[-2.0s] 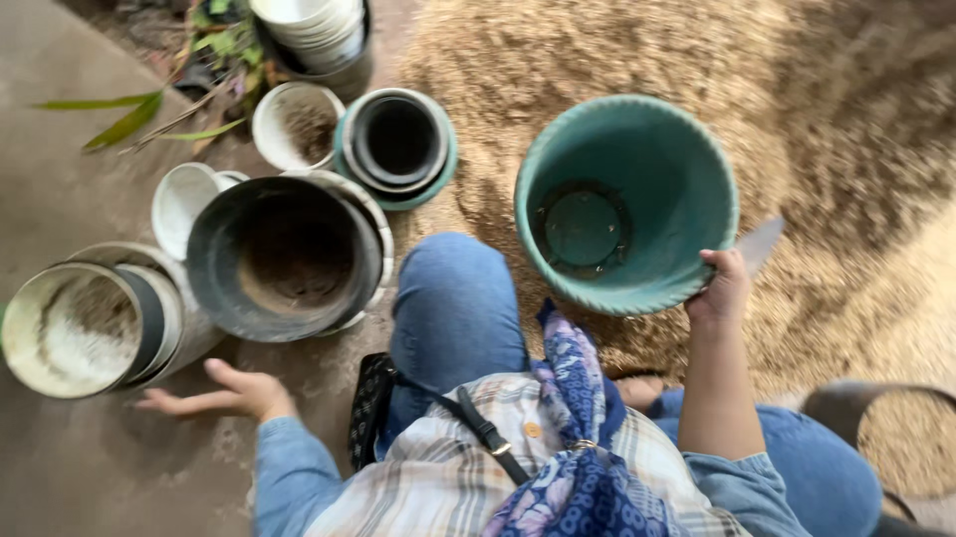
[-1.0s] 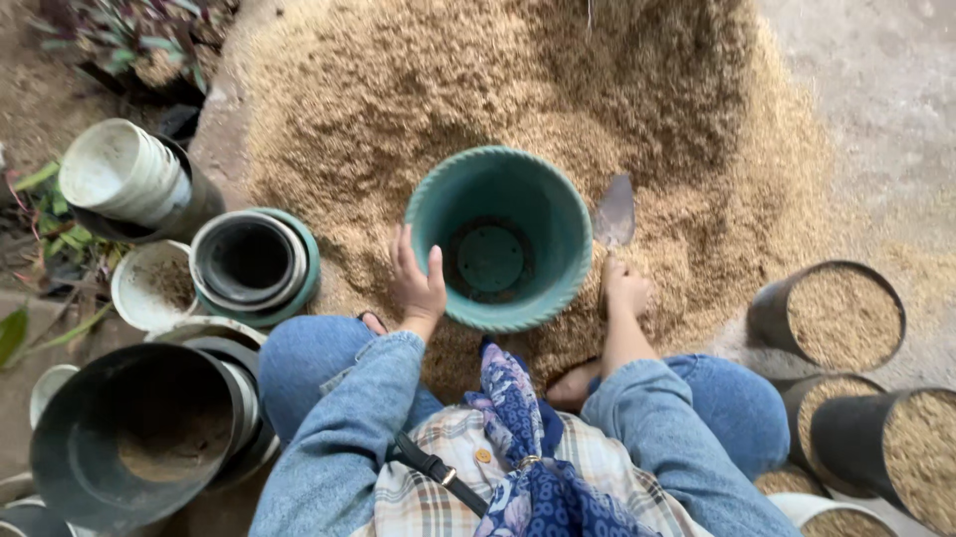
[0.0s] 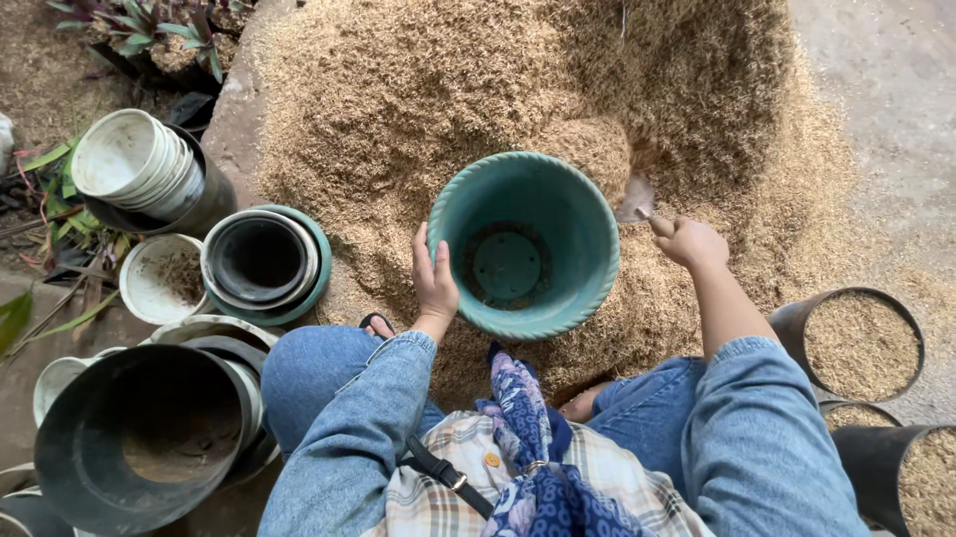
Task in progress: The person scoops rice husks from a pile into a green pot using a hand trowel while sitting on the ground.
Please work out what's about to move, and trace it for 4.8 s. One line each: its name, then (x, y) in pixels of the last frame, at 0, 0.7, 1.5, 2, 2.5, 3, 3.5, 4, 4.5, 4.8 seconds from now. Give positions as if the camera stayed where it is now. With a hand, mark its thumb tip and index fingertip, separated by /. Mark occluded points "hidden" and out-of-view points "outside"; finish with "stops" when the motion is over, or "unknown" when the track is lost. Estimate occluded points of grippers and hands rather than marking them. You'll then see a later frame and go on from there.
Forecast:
metal hand trowel with wooden handle: (639, 209) (635, 244) (645, 274) (671, 237) (618, 235) (692, 230) (640, 213) (651, 220) (701, 199) (670, 245)
right hand: (653, 246)/(674, 240) (667, 298)/(679, 278) (655, 284)/(675, 310) (689, 279)/(701, 266) (657, 294)/(663, 255) (715, 276)/(719, 267) (653, 251)/(664, 248) (682, 271)/(683, 252) (722, 264)/(733, 240) (672, 264)/(690, 277)

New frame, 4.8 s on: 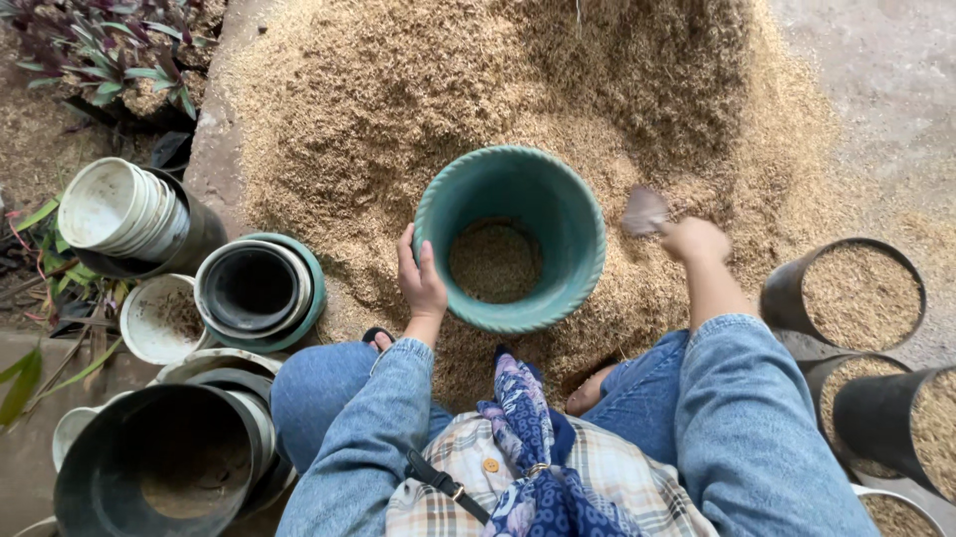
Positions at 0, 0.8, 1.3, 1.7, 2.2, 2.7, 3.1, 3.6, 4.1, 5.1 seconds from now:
metal hand trowel with wooden handle: (654, 219) (704, 141) (694, 191) (617, 205) (666, 207) (597, 205) (692, 217) (626, 195) (656, 181) (622, 196)
right hand: (658, 238)/(679, 248) (712, 164)/(702, 158) (727, 236)/(728, 231) (622, 244)/(626, 236) (696, 254)/(691, 224) (645, 257)/(650, 217) (695, 223)/(727, 227) (643, 238)/(650, 218) (689, 238)/(695, 202) (635, 237)/(640, 229)

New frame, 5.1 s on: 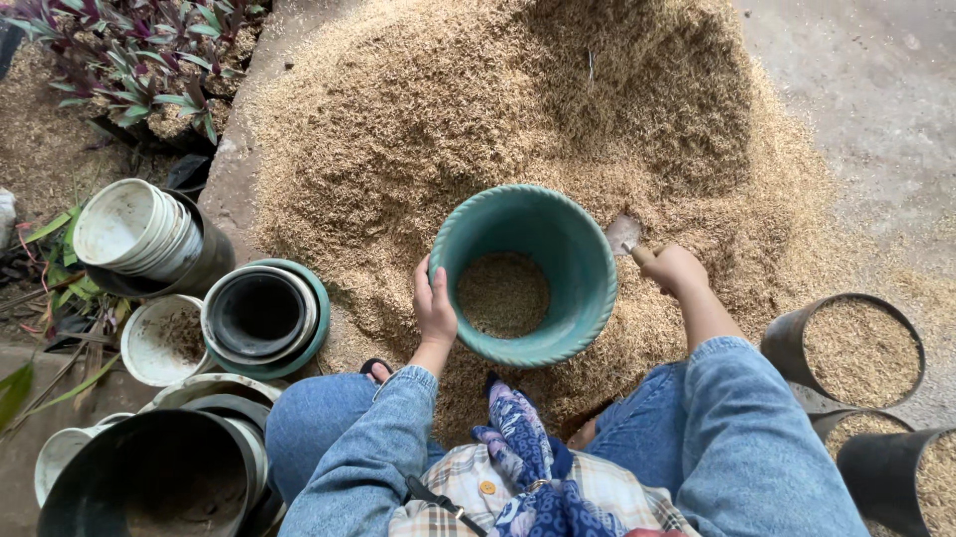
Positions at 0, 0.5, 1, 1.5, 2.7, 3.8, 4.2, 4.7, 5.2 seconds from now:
metal hand trowel with wooden handle: (627, 242) (654, 231) (647, 251) (681, 208) (648, 211) (658, 234) (623, 233) (654, 222) (617, 256)
right hand: (639, 282)/(644, 274) (679, 274)/(683, 250) (687, 314)/(686, 276) (706, 273)/(712, 244) (678, 262)/(676, 237) (675, 269)/(683, 263) (647, 266)/(648, 261) (673, 262)/(678, 241) (673, 310)/(661, 267)

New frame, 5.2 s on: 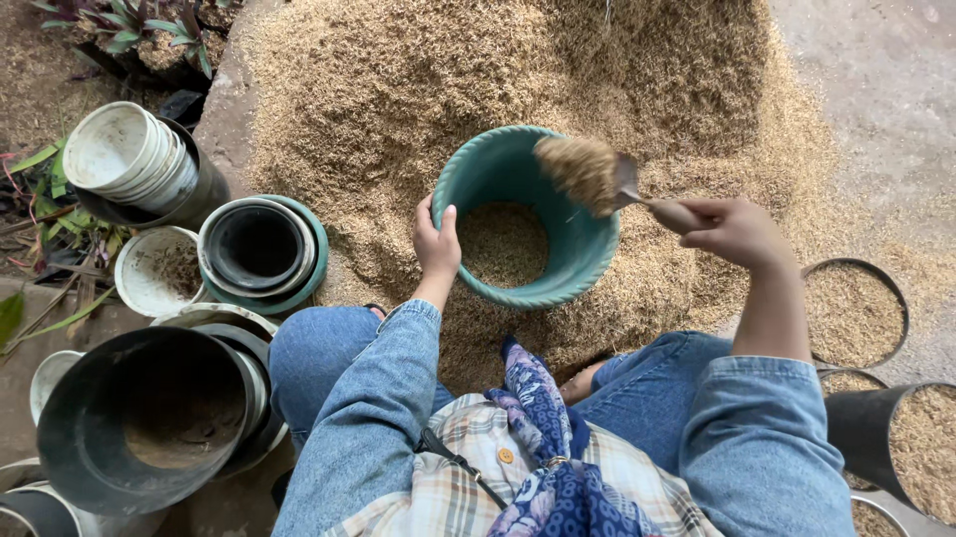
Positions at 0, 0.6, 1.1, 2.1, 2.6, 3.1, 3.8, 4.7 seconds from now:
metal hand trowel with wooden handle: (627, 192) (665, 176) (619, 163) (625, 172) (662, 155) (631, 161) (660, 177) (662, 206)
right hand: (680, 246)/(671, 205) (676, 204)/(689, 214) (633, 197)/(637, 185) (685, 227)/(683, 189) (672, 192)/(678, 185) (634, 198)/(636, 191) (692, 239)/(695, 205) (674, 232)/(686, 233)

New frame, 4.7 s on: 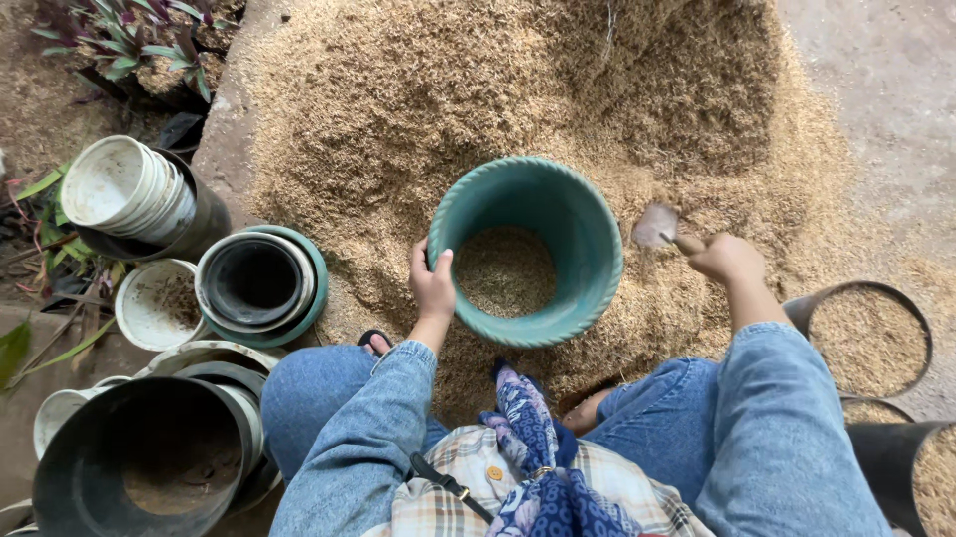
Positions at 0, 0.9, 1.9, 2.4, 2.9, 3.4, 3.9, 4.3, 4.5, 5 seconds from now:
metal hand trowel with wooden handle: (665, 233) (676, 206) (572, 268) (699, 194) (639, 197) (667, 193) (602, 243) (666, 200) (712, 250) (643, 227)
right hand: (676, 261)/(689, 260) (726, 262)/(719, 231) (606, 282)/(604, 282) (727, 230)/(745, 247) (672, 227)/(671, 218) (691, 238)/(697, 216) (650, 293)/(646, 260) (709, 268)/(718, 239) (718, 250)/(754, 298) (665, 263)/(671, 247)

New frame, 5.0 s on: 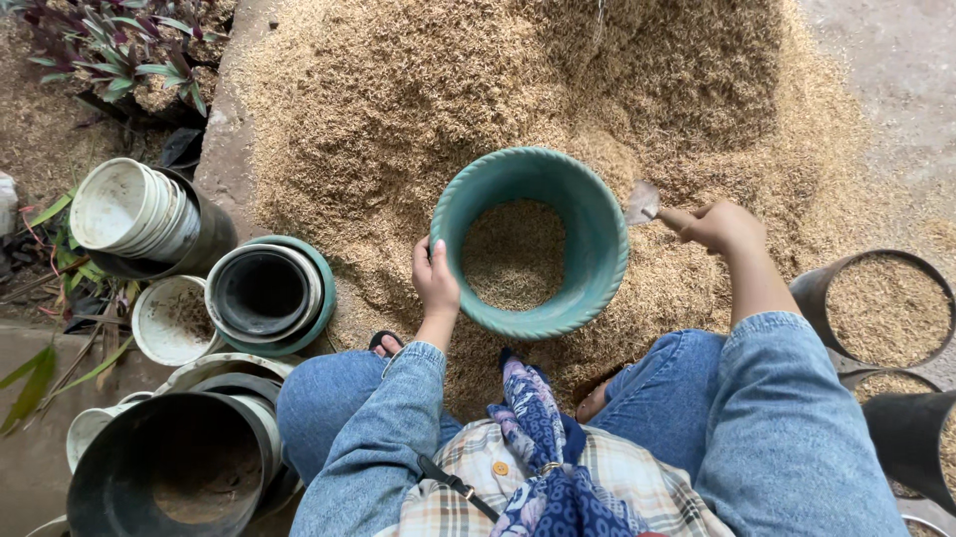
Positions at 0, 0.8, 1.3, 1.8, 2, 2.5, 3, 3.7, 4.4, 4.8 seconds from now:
metal hand trowel with wooden handle: (648, 209) (677, 199) (668, 171) (633, 171) (620, 168) (650, 160) (641, 204) (743, 302) (770, 231) (675, 196)
left hand: (437, 244)/(437, 237) (435, 235)/(436, 232) (435, 236)/(436, 231) (444, 238)/(443, 235) (443, 239)/(444, 236) (440, 232)/(437, 227) (459, 229)/(427, 210) (456, 237)/(432, 227) (456, 241)/(436, 227) (456, 245)/(436, 226)
right hand: (673, 245)/(678, 227) (725, 261)/(724, 223) (722, 236)/(726, 204) (657, 214)/(662, 204) (632, 208)/(638, 199) (670, 207)/(677, 187) (683, 272)/(690, 230) (767, 324)/(778, 314) (777, 265)/(798, 259) (703, 237)/(701, 227)

